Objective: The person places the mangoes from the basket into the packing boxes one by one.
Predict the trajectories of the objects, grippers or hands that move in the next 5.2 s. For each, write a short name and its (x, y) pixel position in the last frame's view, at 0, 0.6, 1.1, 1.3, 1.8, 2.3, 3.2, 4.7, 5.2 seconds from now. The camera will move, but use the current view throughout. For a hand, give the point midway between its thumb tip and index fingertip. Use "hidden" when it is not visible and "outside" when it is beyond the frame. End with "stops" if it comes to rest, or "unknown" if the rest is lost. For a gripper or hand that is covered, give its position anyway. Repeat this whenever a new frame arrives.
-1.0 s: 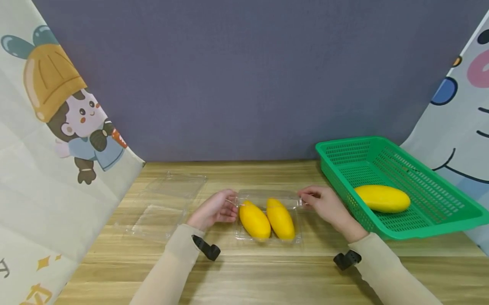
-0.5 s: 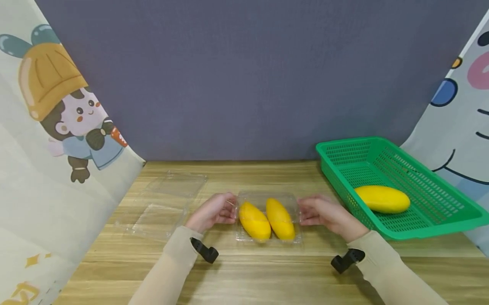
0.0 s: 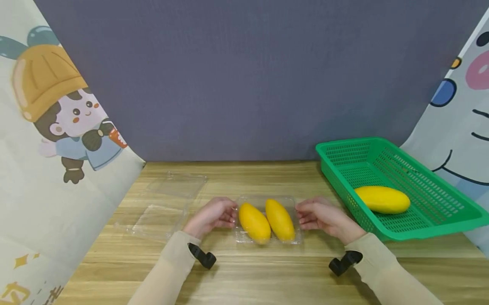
left hand: (239, 209) (238, 217) (238, 221) (238, 221) (238, 221) (235, 229) (234, 227) (237, 239) (237, 238)
right hand: (297, 212) (296, 212) (297, 211) (298, 219) (300, 227) (299, 225) (297, 226) (298, 242) (299, 241)

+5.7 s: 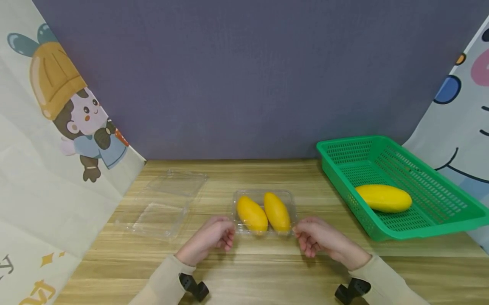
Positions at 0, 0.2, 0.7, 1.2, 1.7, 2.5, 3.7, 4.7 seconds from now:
clear plastic box with two small mangoes: (264, 213) (264, 212) (264, 212) (264, 210) (267, 200) (268, 189) (269, 179) (270, 176)
left hand: (237, 233) (238, 233) (239, 232) (241, 231) (230, 224) (196, 203) (143, 198) (129, 205)
right hand: (298, 238) (297, 235) (283, 216) (269, 215) (270, 205) (271, 191) (272, 180) (273, 177)

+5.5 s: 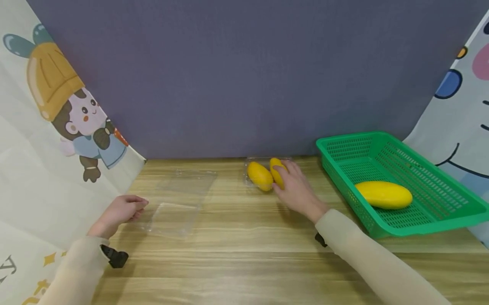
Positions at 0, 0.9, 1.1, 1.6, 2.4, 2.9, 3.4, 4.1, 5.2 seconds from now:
clear plastic clamshell box: (178, 204) (198, 207) (203, 209) (212, 212) (215, 216) (215, 216) (216, 215) (216, 213) (245, 213)
left hand: (145, 205) (166, 210) (172, 211) (180, 219) (183, 218) (186, 207) (185, 207) (186, 209) (218, 208)
right hand: (275, 177) (254, 205) (251, 209) (241, 218) (242, 222) (242, 223) (242, 223) (244, 224) (275, 223)

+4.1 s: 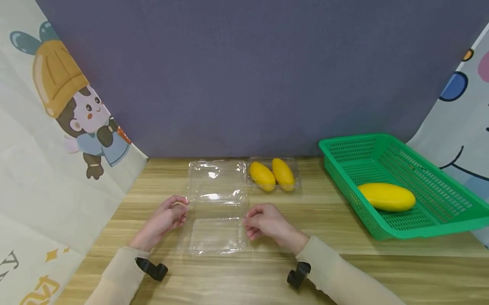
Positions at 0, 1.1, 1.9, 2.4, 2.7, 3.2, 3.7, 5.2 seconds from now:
clear plastic clamshell box: (218, 212) (247, 213) (266, 212) (274, 212) (278, 213) (280, 215) (280, 215) (276, 213)
left hand: (188, 208) (219, 207) (239, 208) (249, 209) (251, 208) (254, 210) (253, 210) (250, 209)
right hand: (246, 224) (277, 224) (297, 224) (307, 223) (310, 226) (317, 223) (333, 202) (376, 158)

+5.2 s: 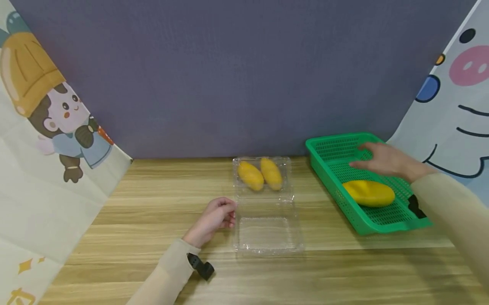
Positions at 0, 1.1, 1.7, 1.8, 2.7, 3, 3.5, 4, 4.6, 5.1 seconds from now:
clear plastic clamshell box: (265, 213) (265, 212) (265, 212) (265, 213) (265, 212) (265, 212) (265, 213) (265, 213) (267, 212) (272, 203)
large yellow mango: (368, 193) (361, 190) (352, 183) (352, 182) (347, 176) (351, 163) (361, 153) (356, 150) (335, 167) (313, 172)
left hand: (239, 209) (239, 209) (238, 209) (238, 209) (238, 209) (238, 209) (238, 210) (238, 210) (240, 209) (246, 200)
right hand: (360, 156) (362, 186) (354, 180) (356, 178) (351, 172) (356, 160) (366, 152) (363, 148) (339, 163) (315, 170)

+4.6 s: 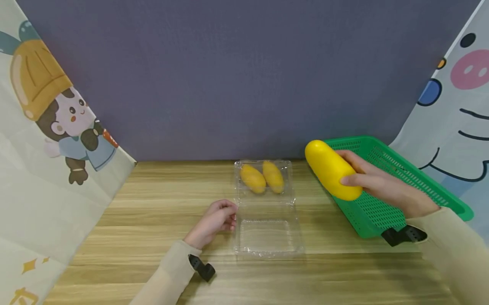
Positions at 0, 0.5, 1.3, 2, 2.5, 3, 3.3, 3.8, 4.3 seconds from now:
clear plastic clamshell box: (267, 215) (272, 206) stops
large yellow mango: (333, 170) (310, 176) (277, 200) (267, 216) (269, 214) (269, 215) (274, 218) stops
left hand: (240, 211) (246, 203) stops
right hand: (337, 167) (314, 173) (281, 199) (273, 216) (276, 215) (273, 215) (278, 194) (291, 165) (300, 168)

